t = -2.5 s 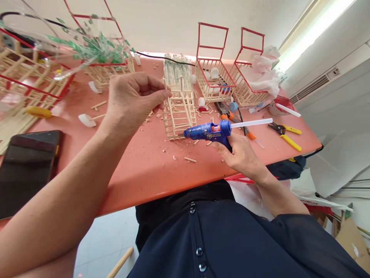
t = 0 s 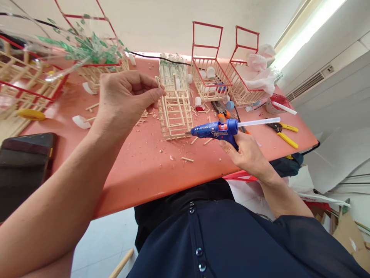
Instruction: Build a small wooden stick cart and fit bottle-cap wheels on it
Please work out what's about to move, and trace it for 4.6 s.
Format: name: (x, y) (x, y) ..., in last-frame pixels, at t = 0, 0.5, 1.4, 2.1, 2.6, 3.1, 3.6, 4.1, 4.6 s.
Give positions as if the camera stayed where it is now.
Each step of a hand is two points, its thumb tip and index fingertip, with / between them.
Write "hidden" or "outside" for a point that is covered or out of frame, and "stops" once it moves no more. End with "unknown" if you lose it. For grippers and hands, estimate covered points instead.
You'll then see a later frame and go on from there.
blue hot glue gun: (222, 130) (223, 130) (221, 131) (223, 134) (257, 108) (240, 125) (289, 102) (245, 128) (247, 126)
left hand: (162, 93)/(160, 91) (163, 93)/(158, 91) (163, 93)/(159, 92) (163, 93)/(159, 92) (161, 92)/(158, 90) (164, 93)/(160, 92) (165, 94)/(162, 92) (167, 97)/(163, 94) (168, 98)/(167, 96)
right hand: (213, 142)/(222, 146) (215, 142)/(226, 146) (213, 141)/(224, 145) (217, 143)/(224, 147) (251, 124)/(237, 123) (246, 131)/(243, 118) (280, 118)/(289, 101) (249, 135)/(249, 124) (236, 119)/(230, 112)

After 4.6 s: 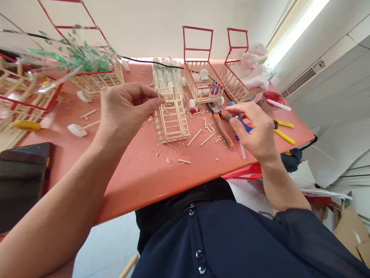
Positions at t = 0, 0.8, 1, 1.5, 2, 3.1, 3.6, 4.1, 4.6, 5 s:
blue hot glue gun: (240, 124) (240, 124) (240, 124) (240, 124) (240, 124) (243, 124) (221, 97) (191, 99) stops
narrow bent wooden stick frame: (170, 113) (172, 114) (171, 114) (171, 114) (172, 114) (170, 112) (165, 110) (154, 100) (146, 97) (147, 97)
left hand: (162, 101)/(160, 99) (163, 102)/(163, 102) (163, 102)/(163, 101) (163, 102)/(163, 101) (162, 102)/(163, 101) (161, 100)/(157, 96) (162, 98)/(153, 97) (156, 91)/(143, 89) (151, 87)/(137, 84) (149, 84)/(137, 84)
right hand: (230, 118)/(223, 111) (171, 108)/(176, 100) (172, 110)/(176, 100) (205, 112)/(201, 104) (225, 115)/(223, 108) (248, 132)/(247, 122) (221, 110)/(216, 110) (191, 112)/(195, 115) (191, 114)/(194, 112) (192, 114)/(192, 110)

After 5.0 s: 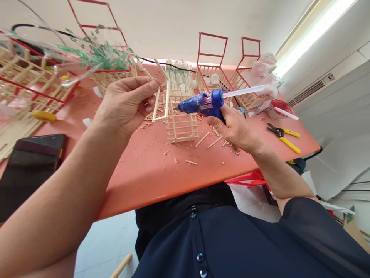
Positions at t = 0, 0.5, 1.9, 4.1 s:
blue hot glue gun: (206, 103) (206, 104) (220, 107) (251, 132)
narrow bent wooden stick frame: (161, 98) (161, 98) (162, 99) (184, 115)
left hand: (164, 85)/(154, 85) (163, 86)/(156, 85) (166, 85)/(157, 85) (176, 102)/(177, 100)
right hand: (204, 117)/(202, 113) (205, 119)/(203, 111) (216, 121)/(214, 112) (216, 109)/(214, 101)

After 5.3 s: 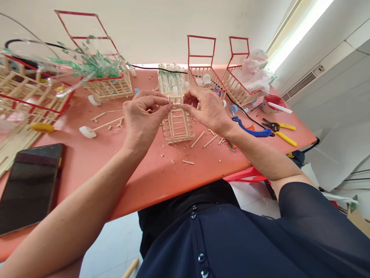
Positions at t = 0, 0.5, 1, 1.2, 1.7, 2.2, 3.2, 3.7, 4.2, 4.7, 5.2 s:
right hand: (172, 104)/(183, 105) (172, 105)/(182, 106) (179, 106)/(182, 106) (178, 106)/(181, 106) (175, 107)/(180, 104) (196, 138)/(182, 132) (191, 144)/(183, 132) (187, 138)/(178, 124) (185, 141)/(179, 125) (185, 133)/(177, 117) (188, 132)/(177, 121)

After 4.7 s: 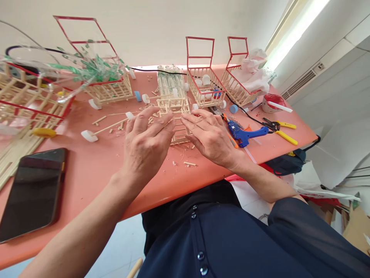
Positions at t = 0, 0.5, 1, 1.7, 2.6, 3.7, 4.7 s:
left hand: (171, 132)/(182, 122) (166, 130)/(178, 126) (170, 128)/(170, 106) (174, 134)/(175, 114) (174, 133)/(175, 116) (174, 133)/(174, 118) (172, 133)/(176, 123)
right hand: (186, 134)/(177, 119) (189, 134)/(177, 123) (187, 150)/(173, 139) (190, 149)/(179, 136) (189, 151)/(178, 137) (190, 148)/(180, 134) (190, 143)/(180, 128)

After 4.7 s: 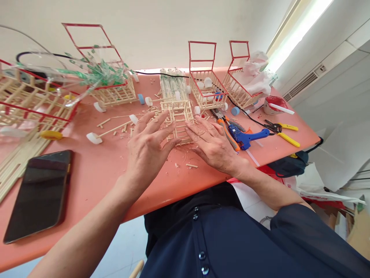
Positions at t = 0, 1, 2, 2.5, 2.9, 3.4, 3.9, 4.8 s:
stick axle with two white bottle-cap wheels: (115, 128) (115, 128) (115, 128) (115, 128) (115, 127) (176, 132) (181, 135) (183, 136)
left hand: (175, 135)/(178, 125) (170, 129)/(180, 126) (177, 133)/(161, 103) (140, 122)/(142, 108) (114, 127)/(114, 131) (172, 131)/(171, 136) (172, 141)/(171, 132) (169, 143)/(165, 140)
right hand: (192, 145)/(182, 130) (207, 146)/(196, 135) (199, 147)/(185, 135) (247, 133)/(242, 126) (251, 140)/(247, 135) (217, 138)/(217, 119) (195, 136)/(198, 127) (197, 136)/(198, 129)

